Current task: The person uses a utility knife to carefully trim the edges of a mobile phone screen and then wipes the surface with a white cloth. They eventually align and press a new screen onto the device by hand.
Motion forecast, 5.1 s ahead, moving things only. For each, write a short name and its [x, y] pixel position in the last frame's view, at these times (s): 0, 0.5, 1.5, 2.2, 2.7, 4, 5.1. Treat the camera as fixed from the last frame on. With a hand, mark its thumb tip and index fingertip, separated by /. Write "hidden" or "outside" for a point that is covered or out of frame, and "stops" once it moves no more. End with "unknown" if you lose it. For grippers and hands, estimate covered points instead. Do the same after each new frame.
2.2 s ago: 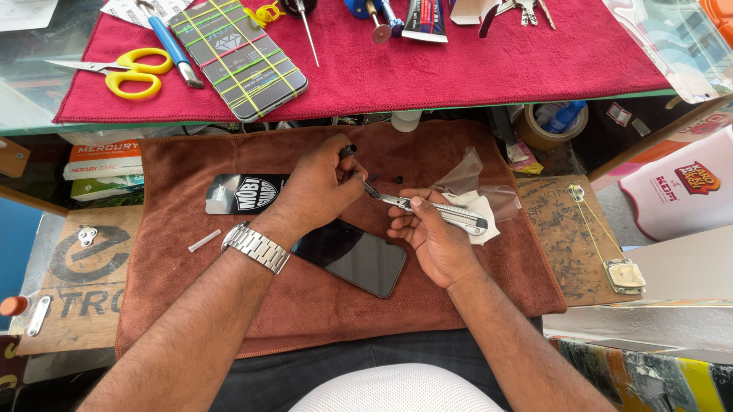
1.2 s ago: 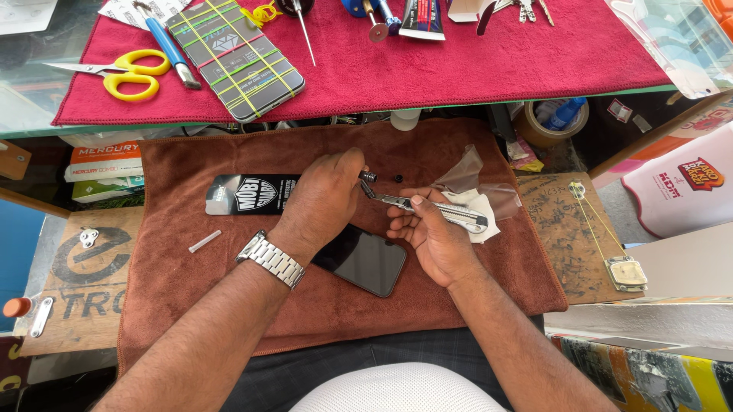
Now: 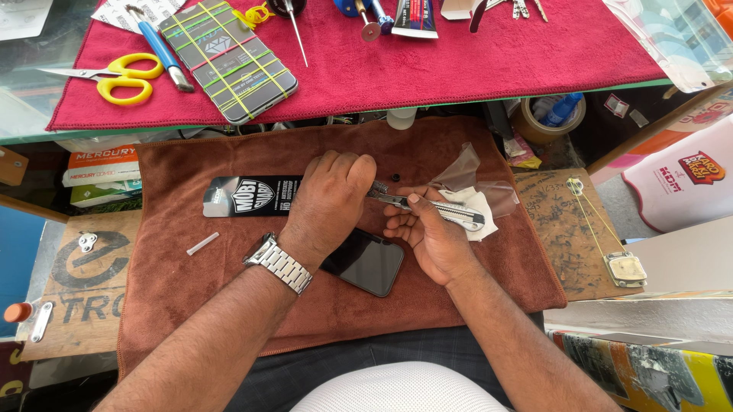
silver utility knife: [431, 207] [431, 207] [431, 207] [431, 208] [430, 207] [431, 208] [447, 205]
small black tube: [377, 187] [378, 192] [375, 191] [373, 188] [346, 157] [362, 169] [369, 167]
left hand: [354, 174]/[363, 174] [358, 177]/[365, 182] [351, 179]/[362, 177] [352, 176]/[362, 175] [341, 164]/[331, 157] [351, 173]/[354, 169] [360, 178]/[364, 171]
right hand: [413, 195]/[400, 195] [413, 195]/[399, 194] [414, 194]/[400, 195] [413, 196]/[400, 195] [415, 194]/[402, 193] [418, 195]/[403, 194] [440, 192]/[427, 187]

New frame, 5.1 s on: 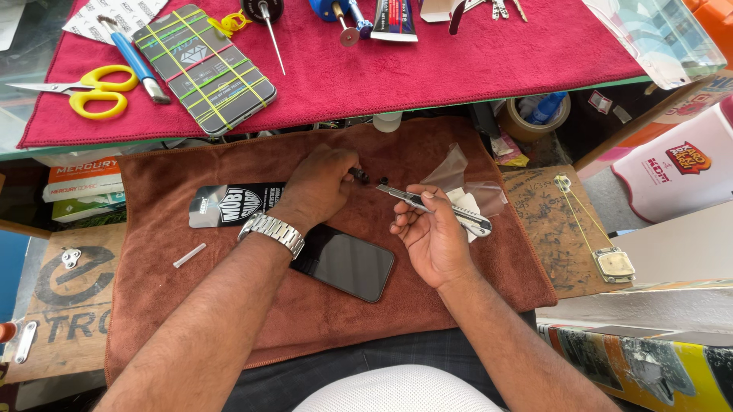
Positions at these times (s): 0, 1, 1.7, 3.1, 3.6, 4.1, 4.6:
small black tube: [355, 172] [355, 172] [353, 173] [345, 172] [359, 179] [352, 187] [358, 192]
left hand: [346, 182]/[350, 176] [348, 181]/[347, 180] [359, 196]/[347, 180] [345, 177]/[340, 178] [354, 176]/[351, 175] [343, 171]/[335, 162] [359, 180]/[345, 175]
right hand: [426, 194]/[413, 190] [426, 193]/[414, 190] [429, 194]/[415, 190] [427, 194]/[413, 191] [401, 202]/[396, 199] stops

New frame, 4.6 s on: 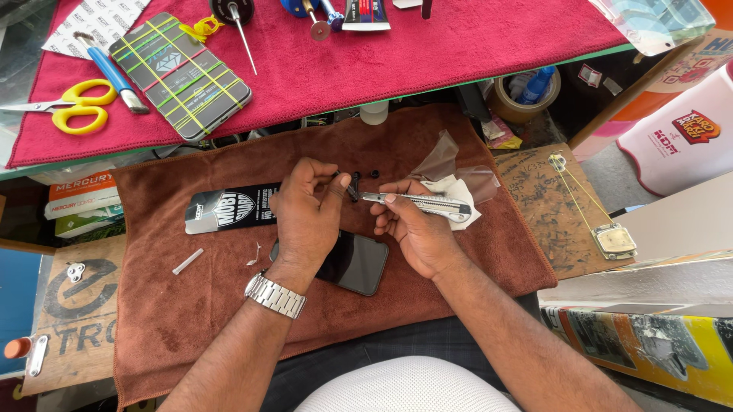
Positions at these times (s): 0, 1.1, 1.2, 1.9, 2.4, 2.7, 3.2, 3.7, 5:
small black tube: [348, 188] [351, 191] [350, 192] [333, 175] [352, 192] [354, 195] [350, 193] [341, 183] [343, 184]
left hand: [348, 176]/[334, 172] [350, 177]/[339, 179] [350, 180]/[339, 182] [323, 161]/[313, 166] [355, 179]/[342, 178] [356, 186]/[346, 187] [345, 183]/[333, 184] [329, 170]/[319, 176] [336, 170]/[320, 173]

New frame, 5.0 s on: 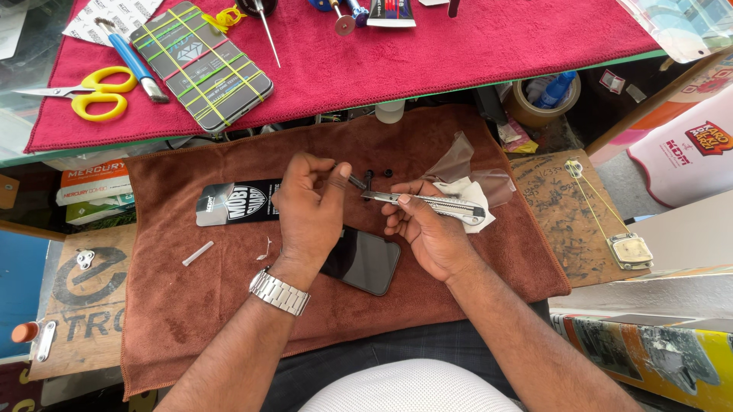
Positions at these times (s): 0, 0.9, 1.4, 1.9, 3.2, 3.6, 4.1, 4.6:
silver utility knife: [425, 205] [425, 205] [426, 204] [430, 205] [448, 214] [435, 218] stops
small black tube: [355, 181] [366, 194] [342, 172] [325, 162] [331, 179] stops
left hand: [348, 166]/[331, 169] [368, 185]/[355, 189] [329, 157]/[315, 155] [322, 167]/[323, 154] [352, 281]/[341, 214] [362, 273]/[335, 209] [360, 276]/[339, 212] [361, 275]/[339, 214]
right hand: [403, 197]/[395, 192] [402, 197]/[396, 193] [405, 199]/[397, 193] [413, 201]/[407, 197] [419, 204]/[418, 196] [404, 218]/[404, 205] stops

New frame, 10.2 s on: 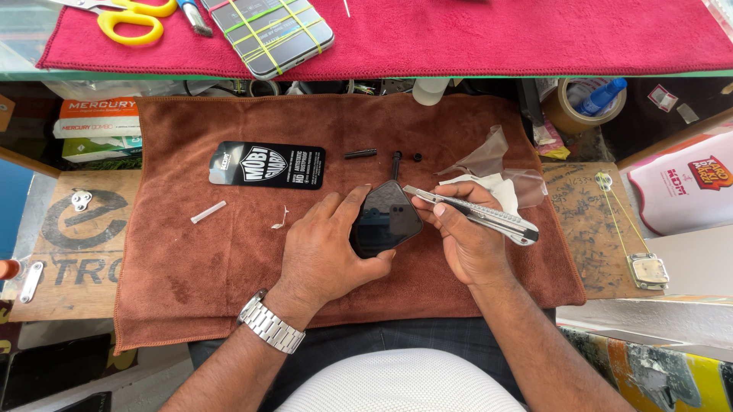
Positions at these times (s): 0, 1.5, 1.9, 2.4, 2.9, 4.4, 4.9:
left hand: [387, 255]/[364, 186] [387, 251]/[356, 185] [387, 249]/[355, 183] [387, 246]/[353, 183] [386, 246]/[352, 183] [388, 249]/[355, 183] [381, 273]/[375, 202]
right hand: [439, 205]/[440, 194] [441, 208]/[441, 196] [438, 208]/[439, 196] [437, 207]/[438, 195] [438, 207]/[438, 195] [452, 195]/[451, 186] [420, 211]/[431, 196]

